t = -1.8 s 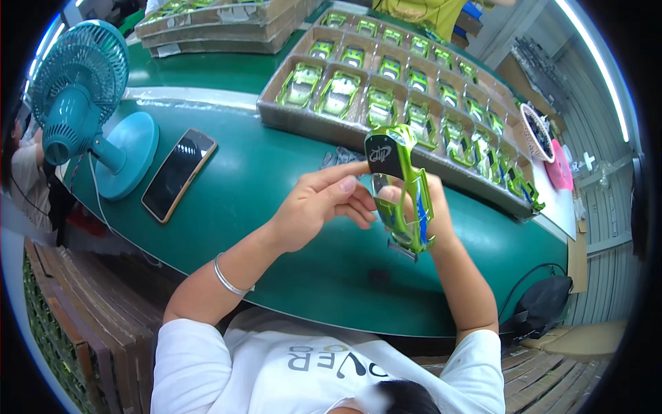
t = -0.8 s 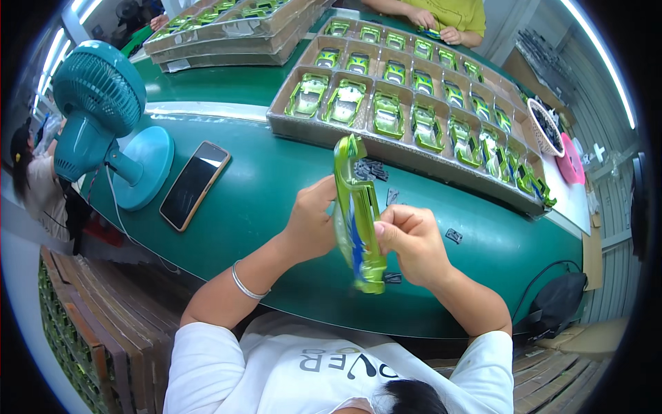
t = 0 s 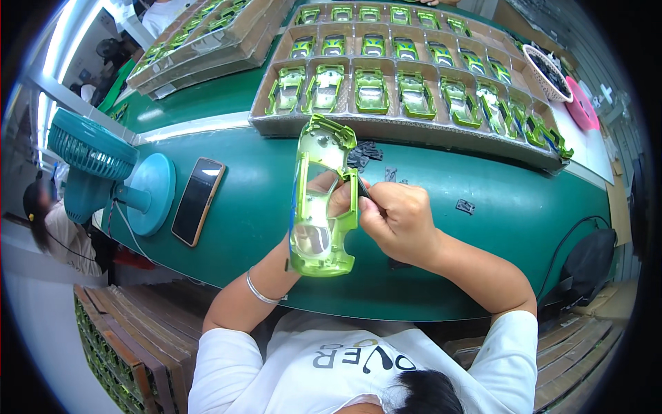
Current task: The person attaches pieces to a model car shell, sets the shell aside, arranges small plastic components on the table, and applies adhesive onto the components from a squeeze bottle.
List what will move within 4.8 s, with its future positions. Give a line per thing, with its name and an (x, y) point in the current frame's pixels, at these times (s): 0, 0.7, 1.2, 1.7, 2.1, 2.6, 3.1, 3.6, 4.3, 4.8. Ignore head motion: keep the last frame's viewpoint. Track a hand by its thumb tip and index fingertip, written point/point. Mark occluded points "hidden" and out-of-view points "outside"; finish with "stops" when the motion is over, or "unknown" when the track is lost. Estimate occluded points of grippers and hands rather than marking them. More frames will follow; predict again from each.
green model car shell: (325, 197) (348, 194) (369, 182) (406, 154) (403, 180) (406, 155) (322, 154) (327, 153) (323, 152) (334, 158)
small black plastic piece: (397, 264) (397, 264) (397, 264) (397, 264) (397, 264) (397, 264) (396, 261) (402, 239) (386, 251) (386, 251)
small black plastic piece: (465, 206) (465, 206) (465, 206) (465, 206) (465, 206) (465, 206) (465, 206) (465, 206) (465, 206) (447, 173)
small black plastic piece: (364, 190) hidden hidden (373, 176) (367, 183) (376, 176) hidden hidden hidden hidden
left hand: (352, 181)/(364, 181) (362, 192)/(364, 188) (367, 193)/(374, 192) (366, 191)/(373, 202) (372, 198)/(361, 206) (323, 153)/(358, 165) (293, 138)/(332, 124) (343, 174)/(336, 143) (336, 171)/(330, 140) (353, 185)/(342, 148)
right hand: (361, 204)/(376, 211) (367, 179)/(360, 176) (371, 175)/(363, 179) (379, 167)/(371, 175) (373, 195)/(366, 191) (383, 165)/(377, 170) (412, 254)/(412, 236) (416, 238)/(414, 230) (475, 196)/(473, 185) (457, 168)/(453, 162)

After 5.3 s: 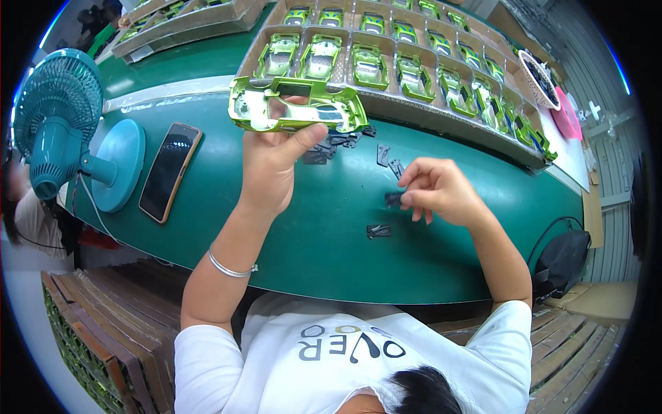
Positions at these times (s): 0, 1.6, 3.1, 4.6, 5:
green model car shell: (297, 106) (281, 98) (365, 182) (260, 148) (246, 160)
small black plastic piece: (394, 199) (411, 218) stops
left hand: (322, 129)/(303, 99) (312, 117)/(290, 92) (367, 205)/(376, 144) (258, 171)/(254, 121) (238, 169)/(242, 142)
right hand: (406, 197)/(405, 197) (336, 158)/(331, 147) (401, 194)/(397, 184) (377, 176)/(373, 169) (316, 207)/(308, 161)

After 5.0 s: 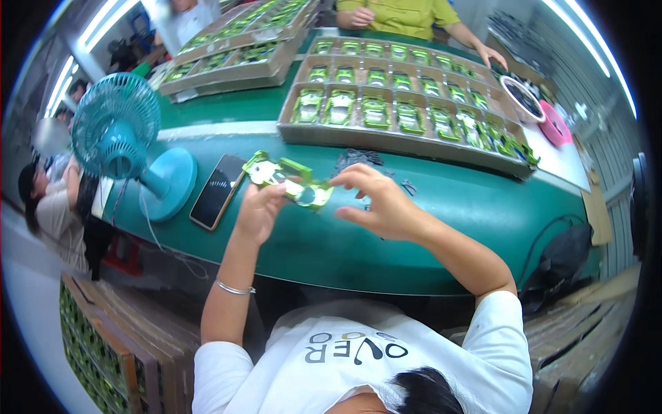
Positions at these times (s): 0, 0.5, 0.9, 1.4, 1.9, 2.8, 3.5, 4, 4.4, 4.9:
green model car shell: (288, 181) (272, 175) stops
small black plastic piece: (375, 208) (375, 208) (375, 208) (393, 215) hidden hidden hidden (413, 235) stops
small black plastic piece: (409, 187) (411, 187) (390, 171) (408, 188) (408, 188) (408, 188) (412, 189) (414, 188) (421, 185) (422, 185)
left hand: (282, 186)/(284, 169) (262, 160)/(261, 164) (352, 208)/(353, 193) (381, 228)/(389, 218) (408, 227)/(415, 223) (411, 220)/(413, 216) (402, 245)/(409, 235) (395, 241)/(405, 234) (256, 180)/(240, 159) (237, 189)/(212, 170)
right hand: (342, 210)/(335, 178) (403, 176)/(406, 167) (388, 172)/(396, 166) (415, 183)/(415, 180) (416, 177)/(414, 176) (415, 175)/(415, 174) (421, 188)/(423, 186) (425, 180)/(428, 179) (428, 187)/(433, 183) (428, 185)/(432, 182)

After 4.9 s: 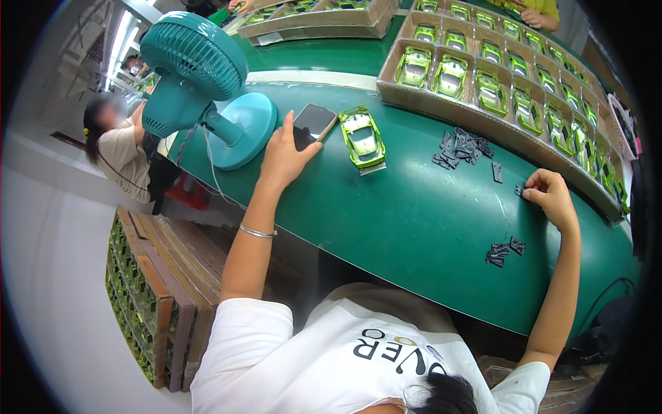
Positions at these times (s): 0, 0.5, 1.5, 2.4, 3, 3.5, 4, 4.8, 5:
small black plastic piece: (495, 260) (495, 260) (495, 260) (493, 257) (497, 264) (492, 256) (487, 248) stops
left hand: (319, 146)/(293, 122) (466, 236)/(476, 225) (486, 250)/(496, 241) (478, 254)/(484, 250) (469, 271)/(496, 255) (486, 256)/(505, 242) (475, 245)/(494, 232) (446, 170)/(451, 163) (445, 157)/(448, 155)

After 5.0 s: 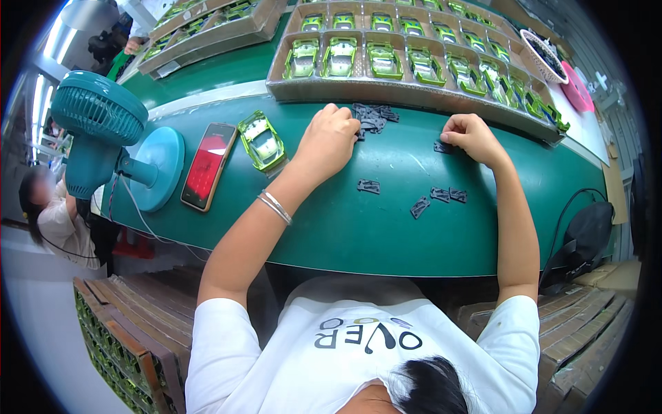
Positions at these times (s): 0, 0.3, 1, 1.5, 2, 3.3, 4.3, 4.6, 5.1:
small black plastic piece: (440, 195) (440, 195) (440, 195) (440, 195) (440, 195) (442, 196) (419, 207) (435, 202) (458, 203)
small black plastic piece: (443, 147) (442, 146) (441, 149) (445, 155) (458, 156) stops
small black plastic piece: hidden (367, 149) (340, 172) stops
left hand: (351, 136)/(355, 132) (351, 157)/(359, 148) (357, 211)/(373, 193) (429, 222)/(444, 203) (435, 201)/(446, 192) (426, 233)/(445, 205) (384, 221)/(416, 206) (414, 225)/(436, 206) (395, 198)/(405, 176)
right hand: (445, 137)/(449, 139) (444, 139)/(447, 139) (455, 133)/(458, 138) (449, 154)/(451, 150) (460, 130)/(464, 134) unknown

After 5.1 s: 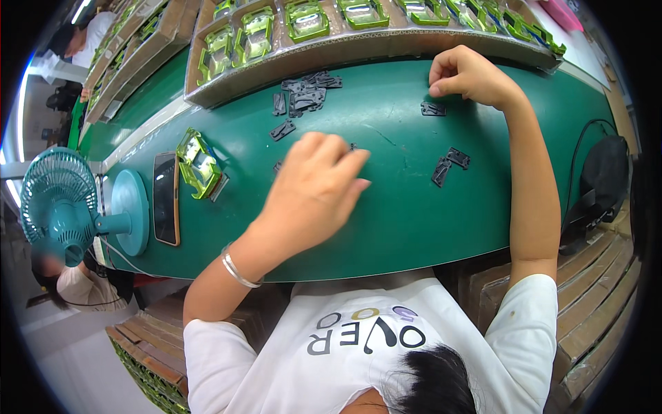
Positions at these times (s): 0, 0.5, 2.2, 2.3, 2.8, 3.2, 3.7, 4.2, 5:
small black plastic piece: (432, 109) (434, 110) (451, 124) stops
left hand: (357, 184)/(363, 155) (260, 137)/(260, 130) (309, 100)/(308, 91) (307, 100)/(305, 91) (328, 153)/(327, 119) (353, 228)/(349, 162) (377, 272)/(396, 225) (339, 274)/(368, 247) (333, 271)/(366, 261)
right hand: (435, 87)/(441, 86) (442, 107)/(447, 102) (434, 113)/(440, 110) (434, 113)/(440, 110) (436, 111)/(441, 108) (426, 120)/(426, 114) outside outside outside

